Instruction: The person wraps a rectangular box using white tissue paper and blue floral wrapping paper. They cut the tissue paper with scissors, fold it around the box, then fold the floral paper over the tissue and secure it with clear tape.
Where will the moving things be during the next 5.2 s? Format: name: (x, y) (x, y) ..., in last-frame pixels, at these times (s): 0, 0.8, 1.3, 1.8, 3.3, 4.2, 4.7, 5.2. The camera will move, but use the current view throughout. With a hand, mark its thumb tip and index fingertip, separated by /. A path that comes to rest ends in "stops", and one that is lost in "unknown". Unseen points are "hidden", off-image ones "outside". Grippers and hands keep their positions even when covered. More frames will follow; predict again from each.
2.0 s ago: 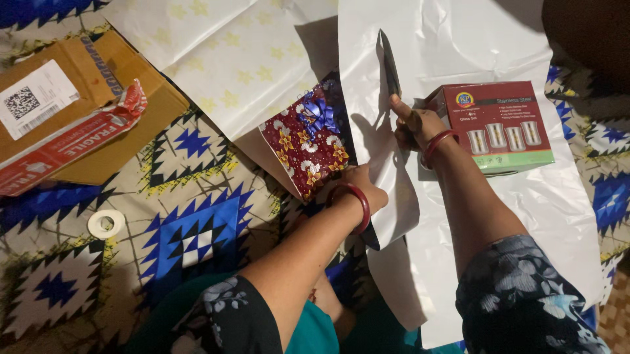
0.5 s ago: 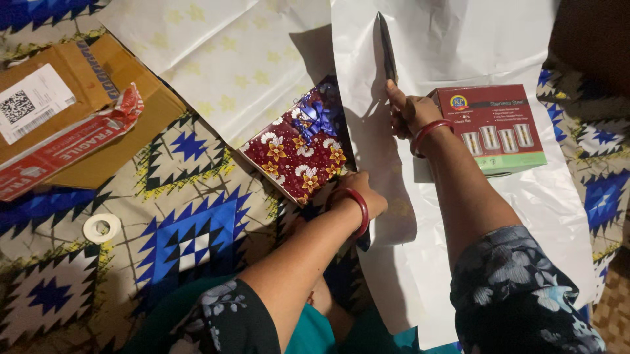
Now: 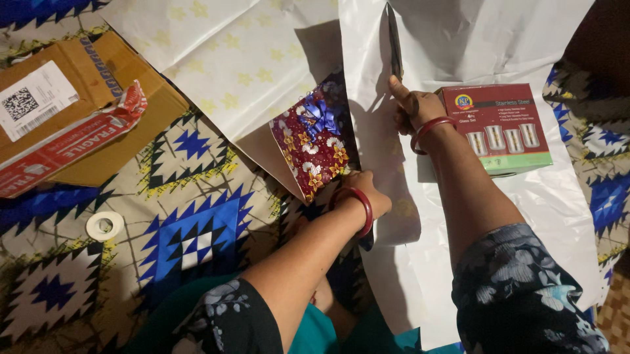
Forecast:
large brass-handled scissors: (397, 67) (401, 61) (399, 55) (394, 56) hidden (292, 147) stops
blue floral wrapping sheet with white back: (472, 177) (475, 180) (473, 177) (486, 176) (487, 194) (483, 205) (490, 201) (504, 224)
narrow strip of blue floral paper: hidden hidden hidden (366, 129) (325, 63) (354, 52) stops
maroon and green steel tumbler box: (490, 130) (490, 130) (490, 130) (490, 130) (490, 130) (494, 141) (505, 131) (469, 171)
left hand: (379, 205)/(369, 183) (377, 206)/(368, 184) (378, 205)/(370, 185) (379, 206)/(370, 186) (284, 80)/(278, 33) (385, 155)/(377, 160) (401, 135)/(380, 141) (392, 216)/(378, 221)
right hand: (392, 78)/(401, 109) (394, 70)/(403, 102) (394, 62)/(404, 96) (383, 65)/(397, 94) (286, 183)/(300, 172) (553, 317)/(580, 325) (525, 304)/(529, 327) (589, 312)/(600, 321)

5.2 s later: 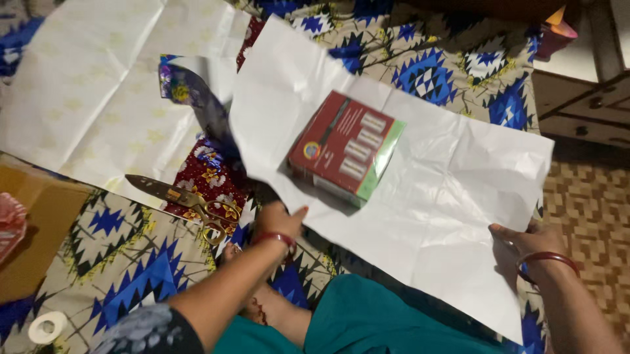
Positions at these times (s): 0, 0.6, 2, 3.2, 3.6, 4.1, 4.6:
blue floral wrapping sheet with white back: (394, 182) (369, 187) (352, 177) (353, 183) (350, 172) (331, 163) (334, 168)
maroon and green steel tumbler box: (345, 148) (352, 162) (365, 163) stops
left hand: (306, 212)/(296, 221) (370, 215)/(363, 222) (336, 184)/(323, 152) (313, 184)/(318, 182) (346, 214)/(361, 201) (352, 212)/(357, 202) (361, 241)/(358, 201)
right hand: (492, 227)/(508, 231) (498, 197)/(539, 180) (376, 239)/(377, 224) (391, 226)/(391, 215) (389, 222)/(395, 215) (405, 107)/(410, 92) (447, 117)/(464, 100)

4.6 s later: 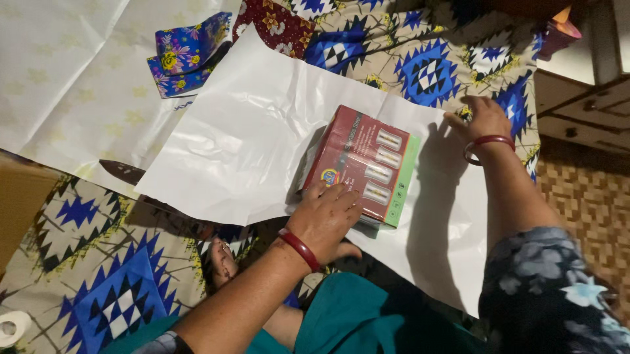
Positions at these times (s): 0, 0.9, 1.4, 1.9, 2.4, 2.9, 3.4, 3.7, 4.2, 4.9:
blue floral wrapping sheet with white back: (330, 162) (354, 180) (303, 170) (309, 166) (301, 174) (299, 178) (303, 170) (311, 171) (316, 165) (315, 158)
maroon and green steel tumbler box: (361, 167) (359, 169) (351, 166) (333, 159) (354, 167) (354, 167) (344, 158) hidden hidden hidden
left hand: (358, 253)/(357, 210) (358, 263)/(358, 208) (338, 261)/(343, 236) (356, 248)/(360, 217) (338, 288)/(340, 248) (328, 273)/(335, 252) (319, 187)/(317, 157) (309, 158)/(310, 165) (317, 182)/(304, 182) (312, 184)/(300, 184)
right hand: (452, 115)/(472, 98) (541, 207)/(533, 207) (415, 162)/(406, 159) (457, 173)/(458, 146) (446, 190)/(429, 177) (409, 192)/(426, 164) (393, 197)/(406, 163) (372, 211)/(388, 171) (402, 195)/(397, 178) (438, 94)/(447, 81)

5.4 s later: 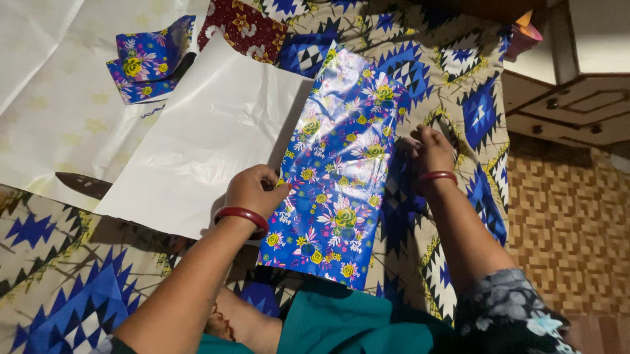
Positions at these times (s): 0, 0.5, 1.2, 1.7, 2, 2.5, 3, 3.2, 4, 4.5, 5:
blue floral wrapping sheet with white back: (290, 157) (291, 160) (290, 166) (285, 166) (283, 160) (298, 166) (331, 148) (334, 155) (331, 165) (340, 168) (324, 180)
left hand: (288, 187)/(275, 187) (289, 187)/(273, 188) (289, 190)/(275, 188) (281, 183)/(268, 172) (180, 145)/(142, 125) (245, 149)/(237, 149) (372, 198)/(368, 198) (391, 202)/(384, 198) (373, 204)/(370, 208) (391, 190)/(394, 178) (244, 199)/(241, 181)
right hand: (424, 129)/(424, 125) (413, 105)/(412, 76) (356, 183)/(384, 140) (291, 189)/(318, 142) (288, 190)/(299, 148) (289, 192)/(293, 154) (318, 200)/(323, 187) (316, 207)/(318, 194) (350, 295)/(334, 284) (369, 228)/(371, 207) (352, 245)/(352, 230)

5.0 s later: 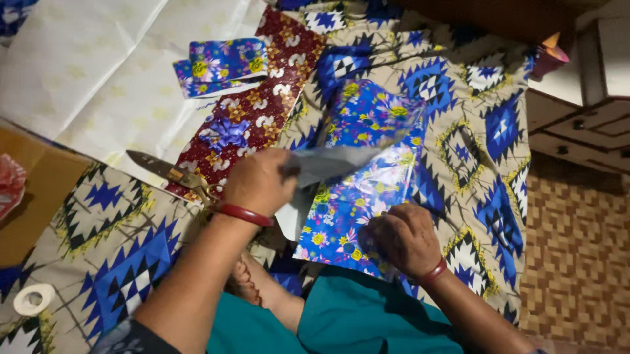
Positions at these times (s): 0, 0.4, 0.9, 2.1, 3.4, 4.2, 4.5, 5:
blue floral wrapping sheet with white back: (359, 172) (319, 161) (323, 162) (334, 168) (339, 162) (339, 167) stops
left hand: (291, 178)/(290, 164) (183, 131)/(158, 76) (330, 170)/(319, 159) (340, 167)/(335, 165) (362, 198)/(370, 164) (343, 213)/(368, 171) (316, 164)/(325, 140) (364, 197)/(368, 164)
right hand: (379, 231)/(382, 216) (381, 215)/(384, 196) (421, 196)/(420, 187) (379, 209)/(405, 170) (411, 168)/(427, 131) (377, 204)/(389, 162) (375, 208)/(389, 166) (398, 194)/(403, 160)

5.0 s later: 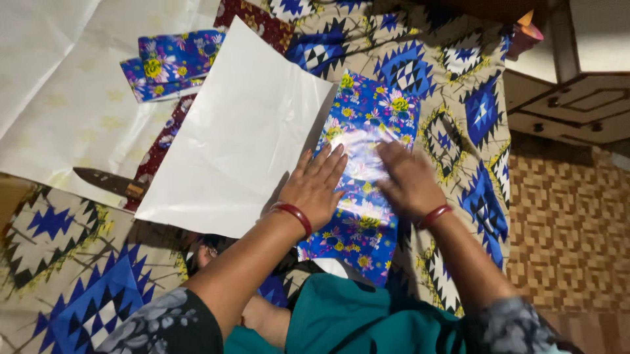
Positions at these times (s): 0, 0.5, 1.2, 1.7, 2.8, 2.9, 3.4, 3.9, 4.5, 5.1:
large brass-handled scissors: (123, 187) (123, 187) (123, 187) (123, 187) (123, 187) (123, 187) (120, 189) (100, 209) (379, 173) (385, 179)
blue floral wrapping sheet with white back: (315, 162) (321, 155) (330, 160) (310, 158) (312, 143) (310, 141) (310, 138) (304, 145) (303, 160) (315, 162)
small white tape roll: hidden outside outside (16, 254) hidden hidden hidden hidden (321, 199) (334, 198)
left hand: (340, 194)/(342, 158) (352, 196)/(348, 155) (144, 221)/(139, 213) (59, 240)/(23, 223) (341, 181)/(341, 170) (345, 185)/(344, 173) (356, 213)/(348, 184) (339, 205)/(332, 184) (327, 183)/(332, 184) (328, 185)/(334, 173)
right hand: (376, 187)/(379, 150) (353, 186)/(362, 146) (354, 185)/(369, 147) (342, 182)/(358, 146) (212, 234)/(188, 217) (134, 278)/(123, 263) (160, 189)/(168, 172) (129, 232)/(155, 222) (400, 217)/(404, 199) (406, 211)/(408, 199)

